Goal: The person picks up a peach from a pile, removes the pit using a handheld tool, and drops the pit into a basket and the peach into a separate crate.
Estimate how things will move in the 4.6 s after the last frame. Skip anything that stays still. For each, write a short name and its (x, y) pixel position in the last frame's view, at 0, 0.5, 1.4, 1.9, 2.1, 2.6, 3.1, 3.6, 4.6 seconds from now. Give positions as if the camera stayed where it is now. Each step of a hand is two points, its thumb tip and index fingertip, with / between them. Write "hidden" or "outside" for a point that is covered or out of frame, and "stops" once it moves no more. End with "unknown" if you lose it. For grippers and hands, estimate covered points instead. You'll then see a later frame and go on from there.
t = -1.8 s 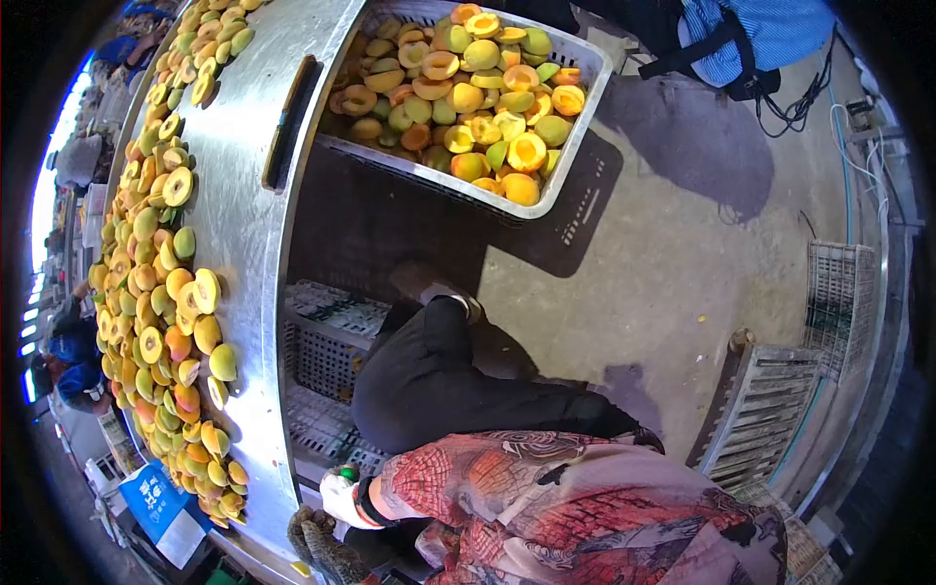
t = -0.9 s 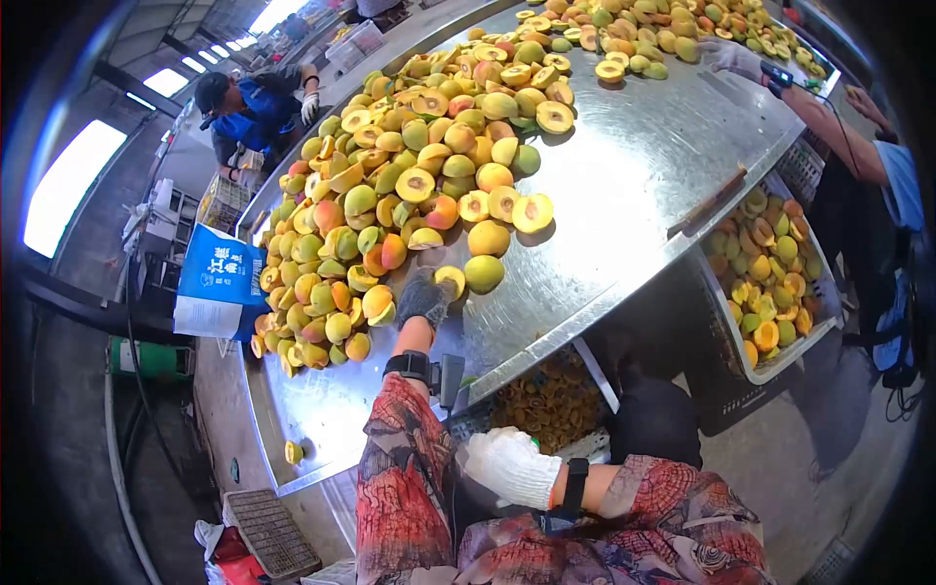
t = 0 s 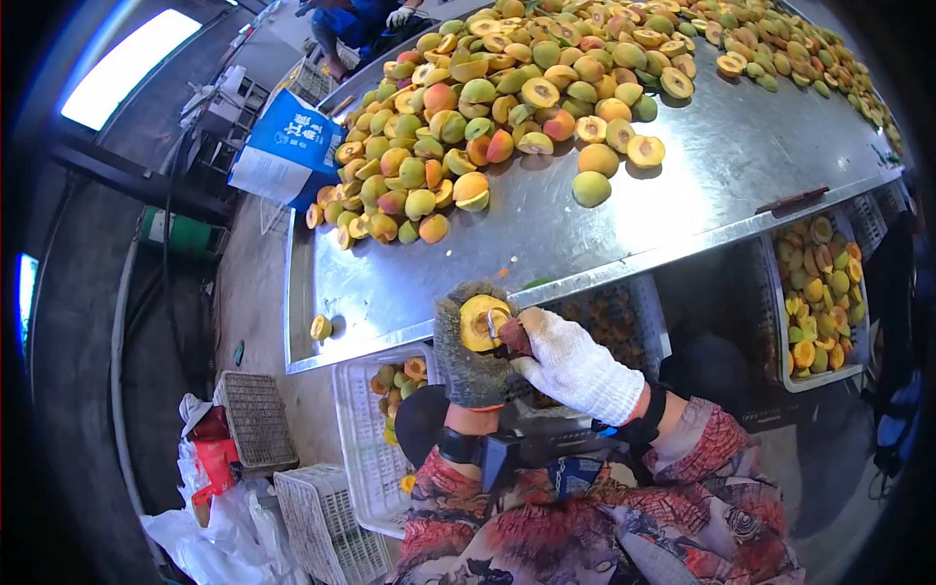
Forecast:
pitting tool with metal loop: (510, 333) (504, 350) (525, 391) (526, 398) (528, 404) (523, 411) (524, 390) (529, 370) (502, 385)
yellow peach half: (483, 322) (489, 344) (516, 367) (520, 373) (526, 376) (525, 371) (524, 366) (483, 356) (484, 371)
left hand: (434, 307)/(471, 288) (456, 327)/(478, 311) (492, 354)/(511, 341) (504, 366)/(519, 353) (512, 365)/(529, 353) (528, 378)/(542, 370) (517, 356)/(532, 347) (459, 330)/(479, 322) (460, 354)/(481, 340)
right hand: (517, 363)/(525, 333) (522, 372)/(525, 347) (524, 416)/(532, 393) (523, 428)/(531, 401) (525, 432)/(533, 409) (516, 443)/(511, 423) (525, 425)/(531, 404) (549, 363)/(551, 361) (505, 413)/(509, 382)

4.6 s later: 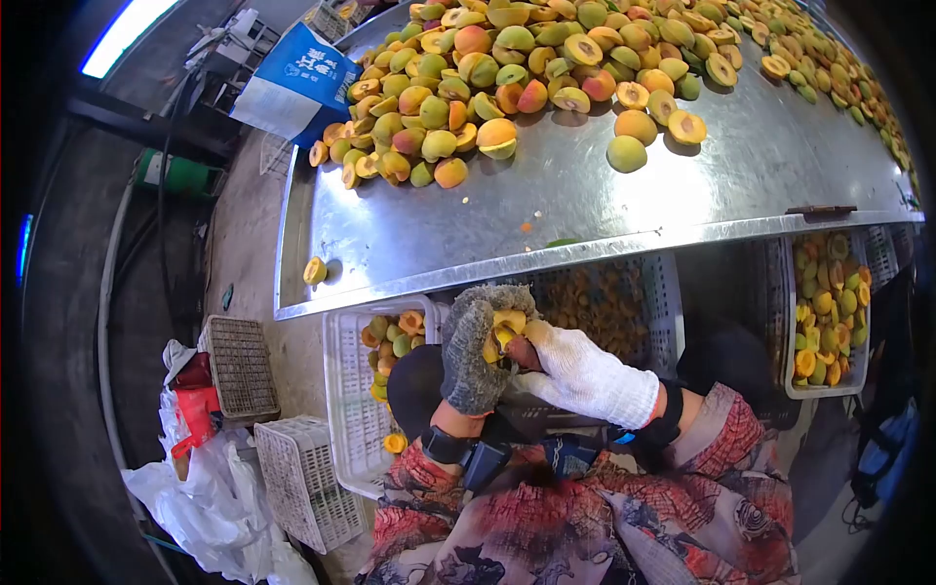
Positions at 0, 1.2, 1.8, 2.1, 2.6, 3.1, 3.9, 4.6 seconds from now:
pitting tool with metal loop: (521, 350) hidden (545, 329) (545, 332) (552, 320) (567, 294) (553, 306) (554, 350)
yellow peach half: (503, 332) hidden (469, 338) hidden hidden hidden hidden hidden
orange peach half: (496, 135) (496, 135) (496, 135) (496, 135) (502, 131) (492, 173) (529, 299) (542, 331)
yellow-green peach half: (500, 151) (500, 151) (500, 151) (500, 151) (514, 142) (518, 183) stops
left hand: (479, 311)/(503, 296) (518, 320)/(521, 313) (463, 322)/(472, 303) (343, 321)/(341, 308) (512, 130)/(486, 112) (485, 157)/(484, 156) (499, 279)/(527, 260) (529, 312)/(547, 295)
right hand: (522, 381)/(528, 348) (547, 342)/(554, 330) (567, 338)/(559, 333) (564, 351)/(563, 330) (566, 340)/(574, 317) (565, 323)/(572, 298) (565, 344)/(575, 314) (550, 387)/(563, 357)

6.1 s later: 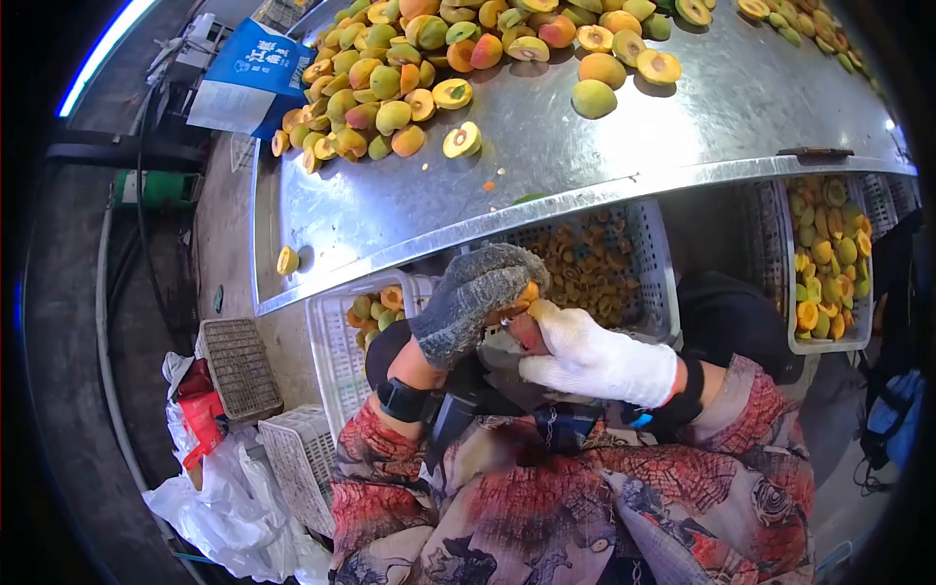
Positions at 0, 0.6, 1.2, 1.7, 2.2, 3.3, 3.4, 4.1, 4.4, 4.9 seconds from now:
pitting tool with metal loop: (525, 331) (511, 298) (535, 303) (542, 286) hidden (518, 307) (515, 309) (522, 328) (523, 339) (520, 349)
orange peach half: (522, 297) (487, 300) hidden hidden hidden hidden hidden hidden hidden hidden
yellow-green peach half: (462, 140) (462, 140) (462, 140) (473, 137) (541, 255) (500, 305) (499, 309) (518, 312) (518, 315) (517, 322)
left hand: (521, 279)/(540, 278) (475, 262)/(497, 261) (340, 285)/(328, 266) (478, 148)/(456, 130) (540, 272)/(530, 238) (467, 283)/(492, 254) (458, 284)/(489, 257) (480, 295)/(501, 280) (477, 301)/(500, 286) (485, 309)/(508, 299)
right hand: (524, 364)/(523, 336) (538, 289)/(543, 281) (555, 306)/(561, 293) (575, 284)/(579, 280) (574, 294)/(574, 285) (533, 341)/(539, 306) (532, 344)/(539, 311) (526, 363)/(534, 328) (529, 376)/(531, 341) (520, 383)/(527, 350)

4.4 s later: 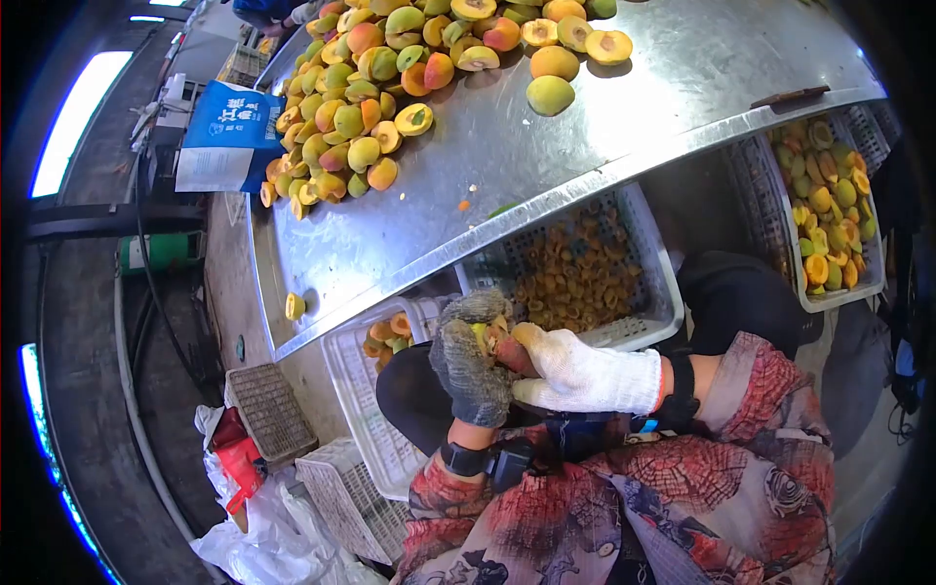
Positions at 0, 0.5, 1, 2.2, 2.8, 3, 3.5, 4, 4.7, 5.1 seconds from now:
pitting tool with metal loop: (510, 352) (511, 362) (507, 366) (511, 385) (512, 373) (510, 360) (502, 331) (522, 318) (533, 311) (538, 307)
yellow-green peach half: (488, 335) (490, 341) (486, 342) hidden hidden hidden (486, 329) (374, 375) hidden hidden
left hand: (459, 324)/(483, 304) (466, 330)/(492, 315) (469, 334)/(484, 312) (491, 346)/(505, 331) (499, 345)/(511, 318) (502, 336)/(511, 309) (461, 284)/(491, 295) (379, 353)/(379, 343) (515, 327)/(519, 303) (518, 209)/(501, 173)
right hand: (521, 387)/(520, 353) (516, 394)/(518, 362) (512, 404)/(509, 372) (504, 428)/(509, 412) (511, 406)/(508, 376) (518, 380)/(507, 351) (527, 327)/(527, 315) (539, 317)/(549, 306) (553, 308)/(549, 300) (561, 303)/(564, 297)

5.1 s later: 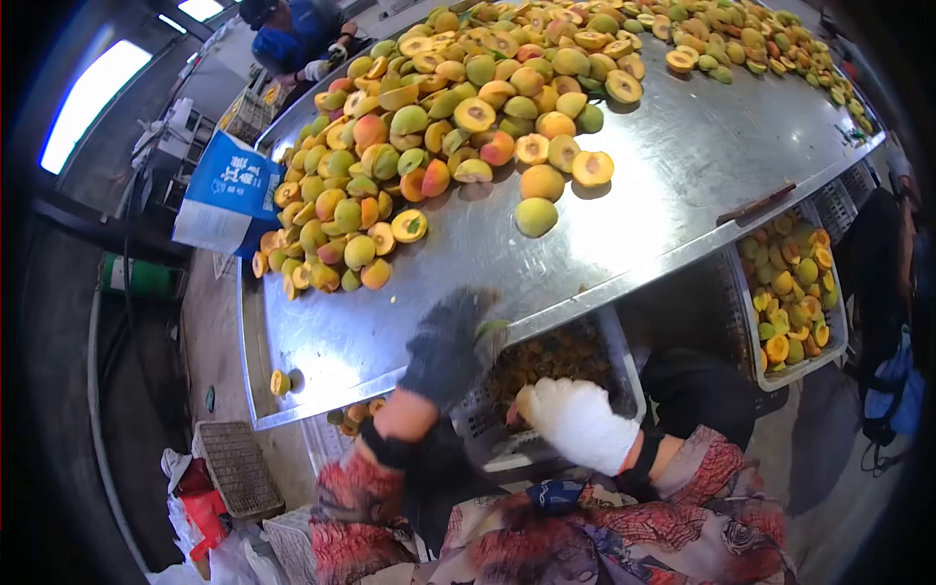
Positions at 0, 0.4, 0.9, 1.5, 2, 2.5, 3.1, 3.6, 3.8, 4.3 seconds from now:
pitting tool with metal loop: (515, 414) (522, 422) (517, 385) (499, 382) (483, 404) (491, 408) (484, 422) (479, 430) (484, 437) (488, 458)
green peach half: (535, 216) (539, 217) (450, 339) (466, 404) (487, 420) (458, 406) (466, 415) (466, 417) (468, 423) (466, 432)
left hand: (502, 334)/(490, 300) (549, 233)/(532, 201) (408, 329)/(449, 305) (446, 401)/(458, 370) (466, 397)/(474, 374) (418, 396)/(446, 368) (438, 418)/(452, 388) (460, 423)/(458, 393) (447, 425)/(458, 399) (472, 442)/(465, 414)
right hand: (535, 411)/(537, 406) (535, 424)/(545, 417) (515, 418)/(521, 389) (500, 410)/(503, 378) (504, 413)/(498, 392) (502, 430)/(501, 402) (500, 447)/(498, 417) (495, 452)/(493, 423) (498, 464)/(497, 436) (491, 489)/(491, 462)

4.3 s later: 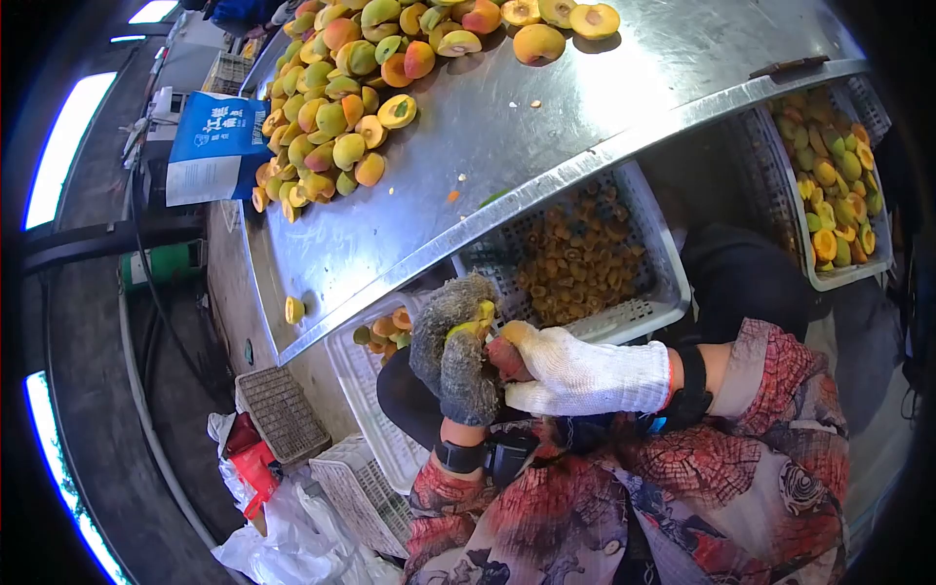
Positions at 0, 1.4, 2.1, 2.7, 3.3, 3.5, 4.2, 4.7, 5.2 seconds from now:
pitting tool with metal loop: (505, 355) (503, 360) (507, 310) (480, 345) (508, 311) (518, 318) hidden hidden (523, 280)
green peach half: (474, 323) (490, 322) (439, 308) (456, 335) (371, 366) hidden hidden hidden hidden
orange-yellow peach half: (538, 44) (538, 44) (538, 44) (538, 44) (538, 44) (538, 44) hidden hidden (475, 190)
yellow peach half: (594, 20) (594, 20) (594, 20) (594, 20) (594, 20) (594, 20) (596, 20) (480, 134) (435, 128)
left hand: (480, 335)/(471, 302) (467, 318)/(486, 285) (394, 298)/(423, 273) (417, 324)/(438, 300) (370, 361)/(356, 345) (329, 334)/(314, 317) (610, 42)/(580, 3) (496, 152)/(463, 111) (461, 189)/(461, 170)
right hand: (510, 395)/(509, 361) (503, 409)/(509, 385) (537, 302)/(536, 292) (504, 359)/(494, 330) (535, 309)/(532, 306) (544, 319)/(544, 309) (576, 316)/(584, 311) (565, 350)/(563, 342) (534, 312)/(520, 279)

